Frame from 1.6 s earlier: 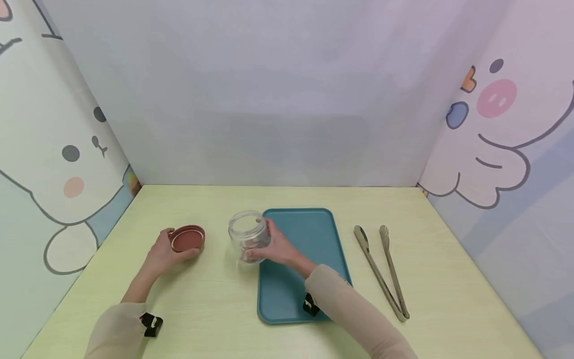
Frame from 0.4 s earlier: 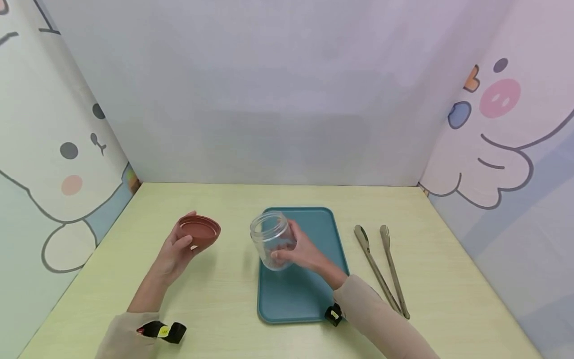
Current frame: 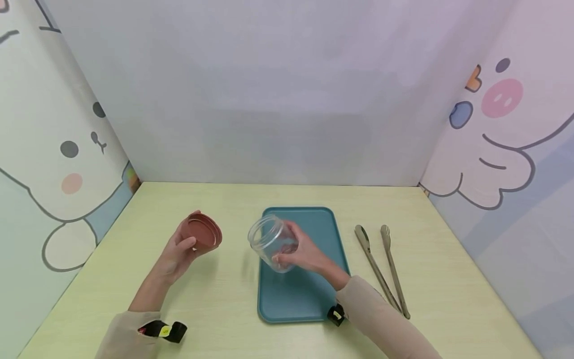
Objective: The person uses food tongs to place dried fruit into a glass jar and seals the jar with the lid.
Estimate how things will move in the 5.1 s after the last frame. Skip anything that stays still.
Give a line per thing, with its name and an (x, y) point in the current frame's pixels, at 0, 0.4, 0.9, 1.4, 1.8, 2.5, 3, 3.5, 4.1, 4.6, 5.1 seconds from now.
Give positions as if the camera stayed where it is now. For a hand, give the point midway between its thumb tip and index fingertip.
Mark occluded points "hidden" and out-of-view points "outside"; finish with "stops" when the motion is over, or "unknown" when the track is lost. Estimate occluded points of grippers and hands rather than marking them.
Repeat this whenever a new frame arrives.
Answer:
clear glass jar: (274, 244) (271, 250) (274, 251) (281, 252) (284, 249) (287, 249) (288, 250) stops
red jar lid: (202, 233) (209, 233) (230, 239) (247, 246) (256, 248) (264, 248) (266, 249) (270, 250) stops
left hand: (194, 226) (204, 229) (227, 235) (246, 244) (255, 245) (264, 245) (267, 246) (268, 247) (271, 252) (269, 250) (267, 244)
right hand: (276, 242) (274, 251) (274, 255) (280, 256) (284, 253) (285, 254) stops

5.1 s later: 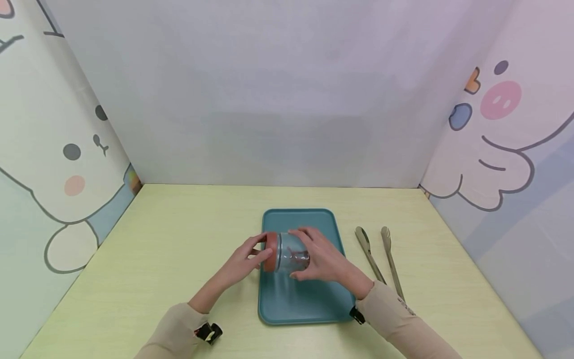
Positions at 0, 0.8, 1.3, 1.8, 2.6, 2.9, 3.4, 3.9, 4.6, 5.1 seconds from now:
left hand: (268, 245) (270, 253) (271, 256) (271, 248) (273, 251) (274, 254) (273, 251) (275, 248) (275, 254) (275, 248)

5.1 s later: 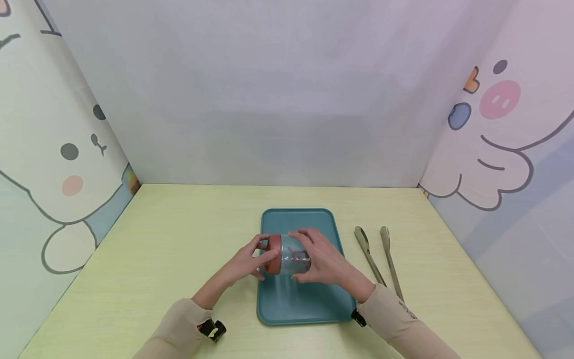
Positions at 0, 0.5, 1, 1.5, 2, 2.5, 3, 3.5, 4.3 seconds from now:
clear glass jar: (292, 254) (293, 255) (293, 255) (298, 251) (301, 250) (298, 254) (292, 259) (289, 261) (270, 261)
red jar lid: (274, 254) (274, 254) (274, 254) (278, 246) (280, 242) (281, 241) (286, 238) (284, 239) (270, 241)
left hand: (273, 248) (274, 249) (274, 250) (270, 249) (269, 252) (271, 250) (271, 244) (270, 244) (256, 244)
right hand: (290, 259) (291, 259) (290, 259) (295, 254) (297, 252) (296, 252) (296, 247) (296, 243) (280, 246)

